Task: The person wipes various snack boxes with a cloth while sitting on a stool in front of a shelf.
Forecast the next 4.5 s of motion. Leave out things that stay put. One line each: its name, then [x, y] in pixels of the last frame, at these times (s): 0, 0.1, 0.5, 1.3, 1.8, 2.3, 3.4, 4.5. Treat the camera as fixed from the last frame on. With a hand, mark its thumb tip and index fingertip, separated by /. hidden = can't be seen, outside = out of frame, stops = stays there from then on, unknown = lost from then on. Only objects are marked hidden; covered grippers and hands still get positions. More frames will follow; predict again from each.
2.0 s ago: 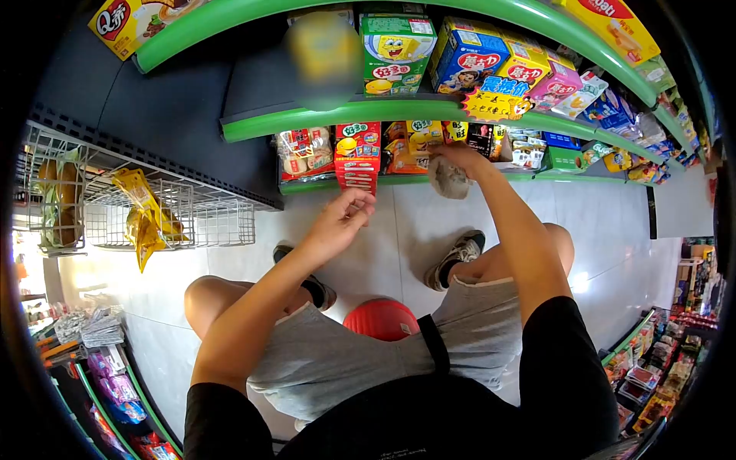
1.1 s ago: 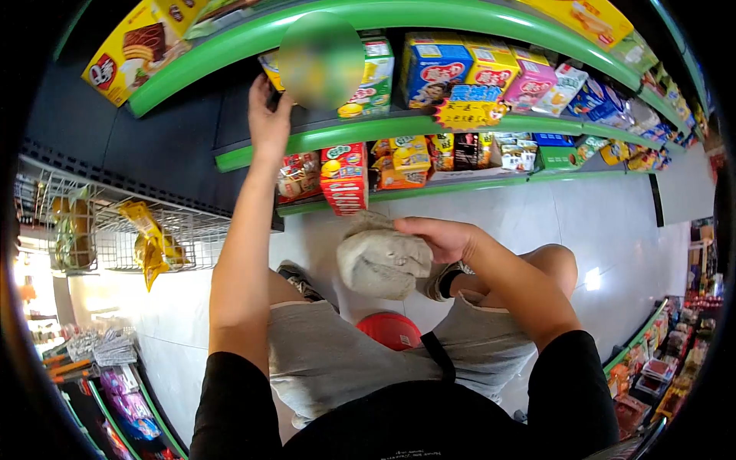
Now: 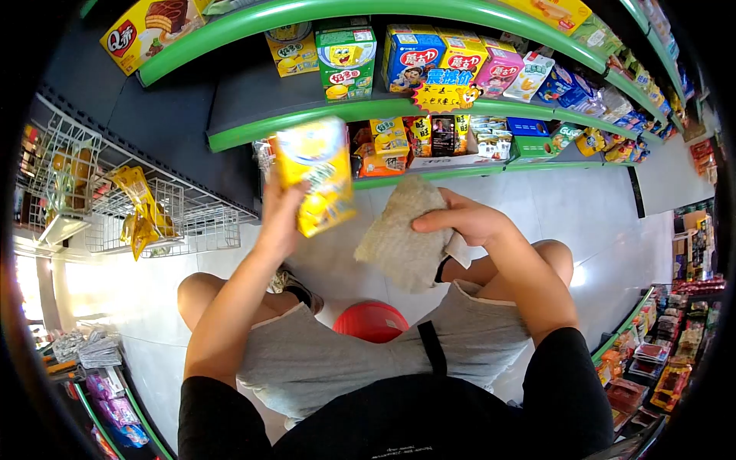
gray cleaning cloth: [403, 236] [401, 250] [365, 199] [360, 219] [361, 202] [392, 150] [396, 161] [358, 221]
yellow SpongeBob snack box: [316, 176] [353, 208] [357, 227] [370, 188] [370, 179] [382, 213] [373, 205] [363, 192]
left hand: [307, 184]/[296, 154] [339, 212]/[346, 186] [339, 195]/[369, 188] [344, 181]/[375, 185] [341, 181]/[370, 184] [380, 216]/[388, 204] [357, 190]/[371, 193] [337, 180]/[368, 181]
right hand: [416, 224]/[394, 208] [404, 231]/[387, 205] [368, 227]/[374, 168] [363, 240]/[357, 195] [364, 220]/[363, 178] [383, 163]/[400, 138] [389, 177]/[401, 144] [363, 241]/[355, 202]

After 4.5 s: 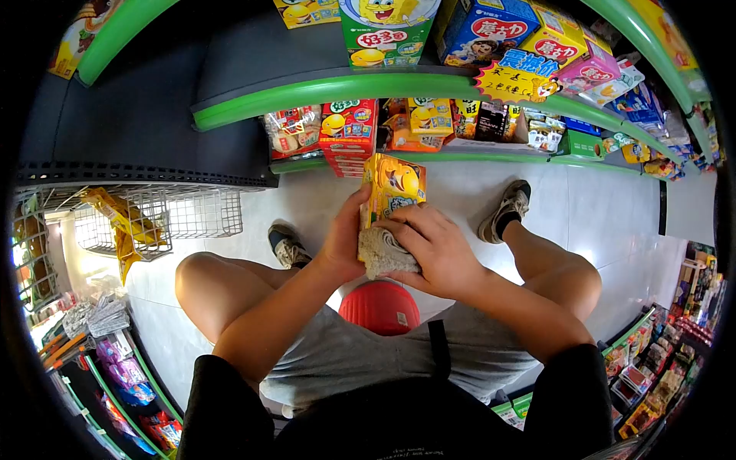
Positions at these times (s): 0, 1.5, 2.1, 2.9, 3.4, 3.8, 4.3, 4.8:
gray cleaning cloth: [385, 252] [459, 159] [405, 238] [445, 169] [427, 188] [415, 204] [435, 181] [446, 180]
yellow SpongeBob snack box: [393, 198] [405, 224] [395, 186] [414, 233] [402, 238] [399, 238] [413, 231] [396, 229]
left hand: [361, 183]/[401, 184] [412, 219]/[410, 195] [368, 186]/[395, 186] [401, 211]/[415, 205] [417, 256]/[402, 211] [408, 251]/[397, 187] [423, 259]/[407, 185] [381, 195]/[380, 190]
right hand: [388, 276]/[383, 227] [451, 161]/[472, 151] [402, 258]/[411, 205] [433, 185]/[455, 155] [414, 197]/[428, 173] [407, 217]/[423, 178] [422, 184]/[440, 169] [438, 171]/[444, 164]

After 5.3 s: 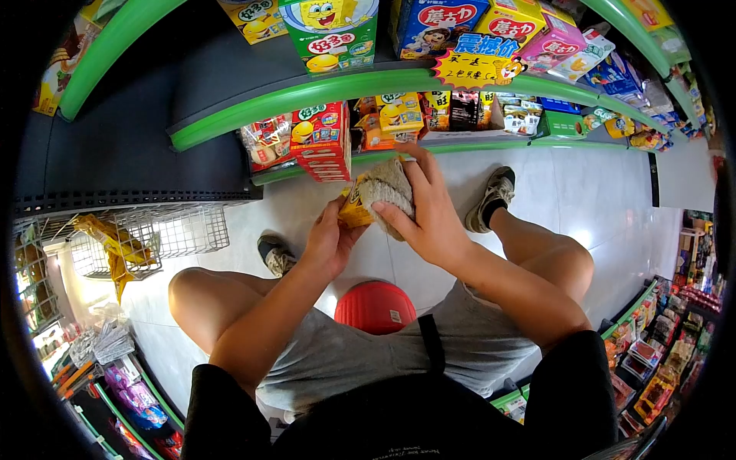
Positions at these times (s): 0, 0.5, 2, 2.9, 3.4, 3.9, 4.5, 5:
gray cleaning cloth: [386, 191] [402, 179] [463, 219] [418, 158] [423, 160] [441, 176] [408, 253] [407, 224]
yellow SpongeBob snack box: [355, 207] [369, 207] [403, 169] [402, 110] stops
left hand: [339, 198]/[352, 195] [340, 202]/[357, 201] [374, 161]/[374, 150] [396, 116]/[376, 91] [399, 111]/[371, 88] [372, 167]/[379, 137] [238, 20]/[213, 9] [258, 4]/outside
right hand: [378, 206]/[401, 161] [391, 180]/[413, 147] [427, 192]/[437, 162] [405, 127]/[433, 95] [407, 129]/[434, 101] [427, 118]/[416, 132] [413, 256]/[362, 208] [395, 223]/[376, 183]

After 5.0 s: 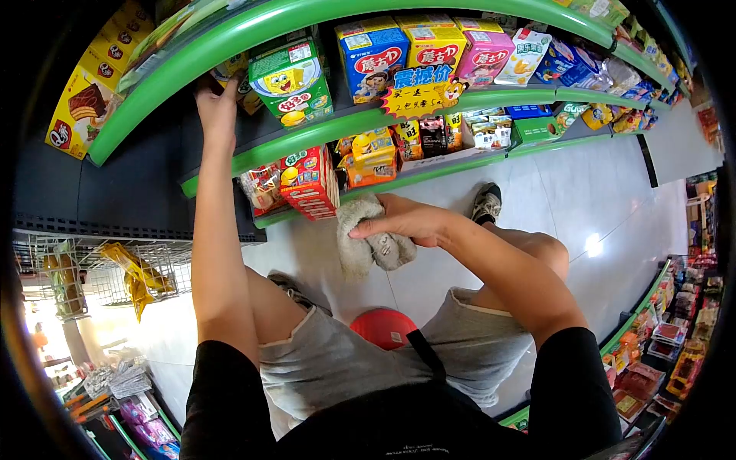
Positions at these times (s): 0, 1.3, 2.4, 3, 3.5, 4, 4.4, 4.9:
gray cleaning cloth: [370, 238] [328, 266] [345, 201] [329, 246] [326, 278] [330, 297] [354, 266] [340, 291]
yellow SpongeBob snack box: [236, 78] [325, 222] [361, 276] [342, 273] [330, 239] [329, 236] [309, 219] [320, 231]
left hand: [238, 74]/[222, 67] [294, 212]/[329, 208] [332, 230]/[374, 242] [310, 223]/[348, 225] [296, 217]/[334, 216] [293, 209]/[338, 209] [279, 202]/[304, 192] [290, 204]/[327, 204]
right hand: [355, 236]/[345, 209] [334, 293]/[317, 243] [337, 221]/[351, 189] [327, 264]/[336, 224] [333, 299]/[323, 258] [344, 294]/[322, 279] [350, 291]/[335, 242] [347, 301]/[328, 265]

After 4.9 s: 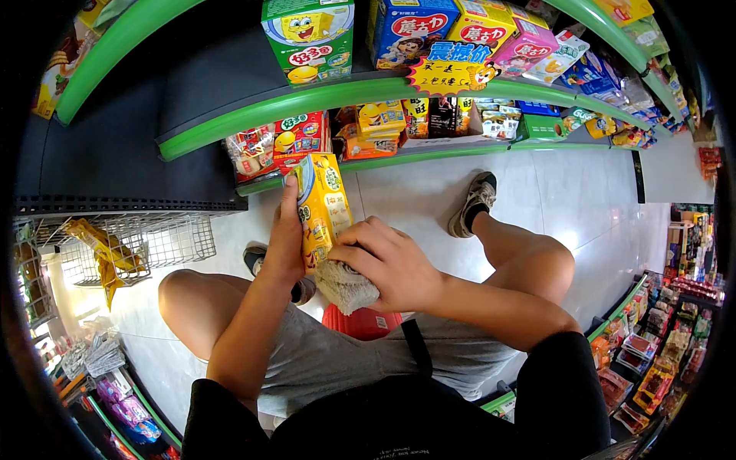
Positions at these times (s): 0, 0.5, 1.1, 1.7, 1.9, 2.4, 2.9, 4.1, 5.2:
gray cleaning cloth: [345, 285] [350, 283] [352, 281] [355, 256] [356, 252] [366, 213] [374, 184] [347, 239] [355, 250]
yellow SpongeBob snack box: [322, 210] [328, 214] [332, 220] [339, 225] [339, 217] [350, 259] [356, 242] [339, 224] [322, 194]
left hand: [288, 176]/[329, 179] [296, 177]/[330, 179] [304, 183]/[337, 186] [315, 190]/[345, 198] [319, 189]/[357, 202] [327, 203]/[351, 212] [368, 233]/[346, 198] [306, 201]/[355, 204] [304, 196]/[330, 186]
right hand: [350, 295]/[335, 255] [353, 295]/[341, 252] [353, 293]/[345, 251] [349, 283]/[346, 231] [348, 281]/[345, 226] [354, 225]/[371, 180] [365, 198]/[384, 155] [338, 252]/[339, 203] [349, 254]/[354, 209]

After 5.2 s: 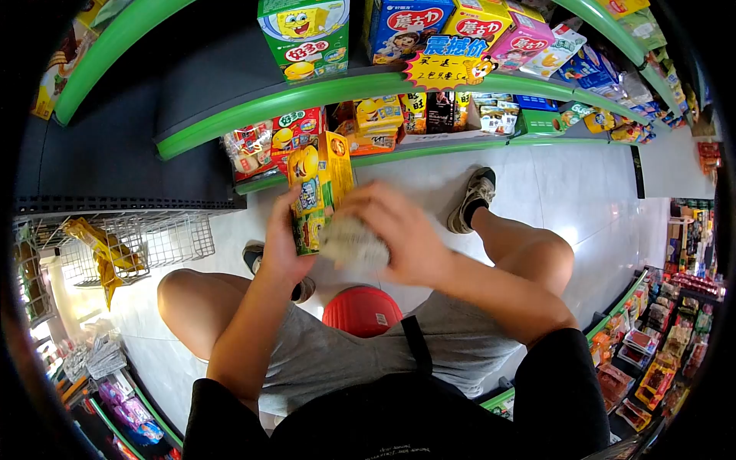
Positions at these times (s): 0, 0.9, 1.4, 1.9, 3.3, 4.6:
gray cleaning cloth: [353, 244] [393, 168] [371, 194] [378, 192] [331, 251] [405, 175]
yellow SpongeBob snack box: [320, 190] [356, 234] [344, 219] [345, 219] [331, 198] [355, 214]
left hand: [301, 191]/[328, 181] [335, 207]/[354, 207] [360, 228]/[339, 190] [349, 225]/[341, 193] [320, 196]/[350, 195] [334, 196]/[353, 196]
right hand: [348, 249]/[351, 203] [373, 180]/[393, 145] [357, 193]/[371, 171] [362, 180]/[364, 172] [341, 265]/[332, 227] [395, 178]/[402, 157]

